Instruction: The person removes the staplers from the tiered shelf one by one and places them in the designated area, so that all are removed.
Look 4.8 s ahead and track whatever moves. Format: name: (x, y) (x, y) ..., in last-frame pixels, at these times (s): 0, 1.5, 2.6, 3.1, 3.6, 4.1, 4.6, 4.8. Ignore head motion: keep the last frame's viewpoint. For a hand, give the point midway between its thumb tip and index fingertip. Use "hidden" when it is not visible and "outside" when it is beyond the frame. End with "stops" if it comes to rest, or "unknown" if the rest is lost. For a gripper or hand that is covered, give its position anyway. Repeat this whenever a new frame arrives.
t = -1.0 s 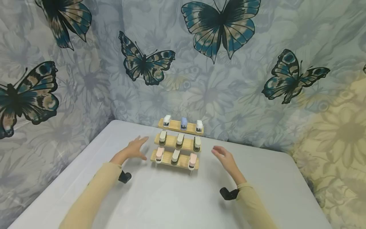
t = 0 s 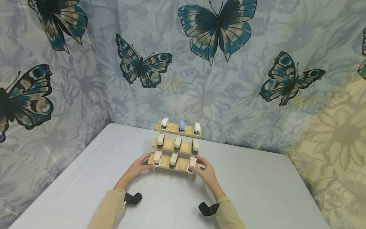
pink mini stapler: (192, 165) (211, 174) stops
right hand: (198, 162) (216, 171) (219, 163) (194, 165) (186, 159) (179, 158) (182, 161) (185, 163)

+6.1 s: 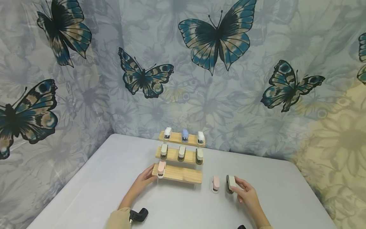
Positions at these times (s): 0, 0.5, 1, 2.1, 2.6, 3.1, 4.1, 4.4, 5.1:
pink mini stapler: (161, 169) (161, 169) (161, 169) (161, 169) (161, 169) (161, 169) (162, 169) (164, 170) (177, 177)
right hand: (239, 183) (238, 185) (239, 184) (221, 178) (188, 174) (173, 169) (168, 166) (170, 169) (184, 175)

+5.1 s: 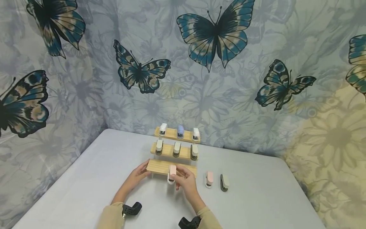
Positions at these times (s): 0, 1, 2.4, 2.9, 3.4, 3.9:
pink mini stapler: (172, 173) (221, 172) (240, 184) stops
right hand: (179, 171) (231, 172) (247, 180) (248, 182) (249, 183) (249, 169)

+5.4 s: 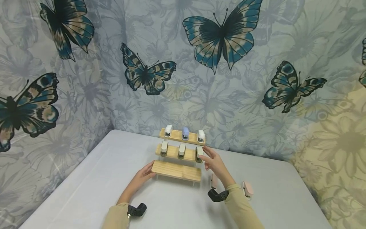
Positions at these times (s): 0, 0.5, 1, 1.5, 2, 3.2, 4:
cream and olive stapler: (199, 154) (199, 154) (200, 156) (201, 159) (206, 168) (214, 207) (215, 212)
right hand: (208, 151) (206, 152) (208, 156) (209, 159) (213, 167) (221, 205) (222, 212)

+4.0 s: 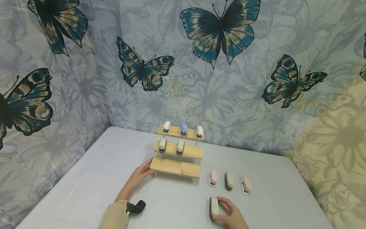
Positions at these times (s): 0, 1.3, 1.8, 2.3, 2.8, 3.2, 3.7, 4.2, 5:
cream and olive stapler: (180, 148) (180, 148) (180, 148) (180, 148) (180, 147) (180, 147) (184, 151) (195, 157) (224, 187)
right hand: (220, 208) (223, 207) (221, 187) (199, 153) (187, 146) (186, 145) (189, 150) (203, 158) (232, 188)

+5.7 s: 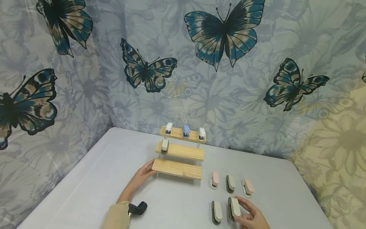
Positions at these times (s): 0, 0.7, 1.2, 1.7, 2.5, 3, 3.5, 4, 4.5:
cream and olive stapler: (234, 208) (233, 213) (234, 215) (236, 215) (236, 215) (236, 217) (236, 217) hidden hidden
right hand: (242, 206) (242, 213) (242, 215) (244, 216) (245, 213) (237, 190) (217, 164) (204, 157) (191, 152)

